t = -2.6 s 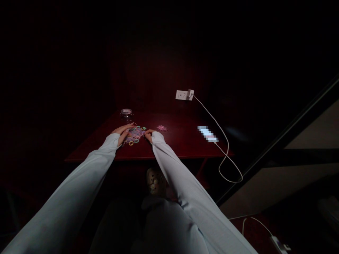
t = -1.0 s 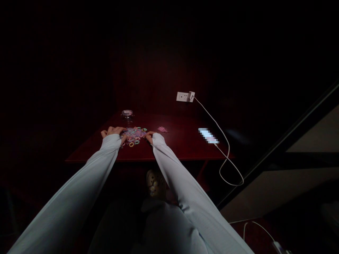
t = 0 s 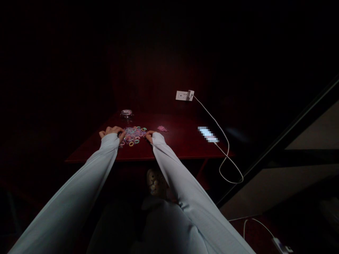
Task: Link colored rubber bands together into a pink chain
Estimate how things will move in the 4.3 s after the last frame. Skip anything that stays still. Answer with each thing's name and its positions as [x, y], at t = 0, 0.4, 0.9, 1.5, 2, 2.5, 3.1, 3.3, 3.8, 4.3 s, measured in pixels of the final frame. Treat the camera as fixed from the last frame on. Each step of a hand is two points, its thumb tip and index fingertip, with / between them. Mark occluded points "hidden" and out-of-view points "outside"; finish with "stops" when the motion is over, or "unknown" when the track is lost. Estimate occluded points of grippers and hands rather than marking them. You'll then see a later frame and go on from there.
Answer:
right hand: [146, 135]/[144, 136] [146, 135]/[144, 137] [146, 135]/[144, 137] [146, 135]/[144, 137] [146, 135]/[144, 137] [146, 135]/[144, 137] [146, 135]/[144, 137] [146, 136]/[144, 137] [159, 140]/[162, 136] [159, 145]/[163, 138]

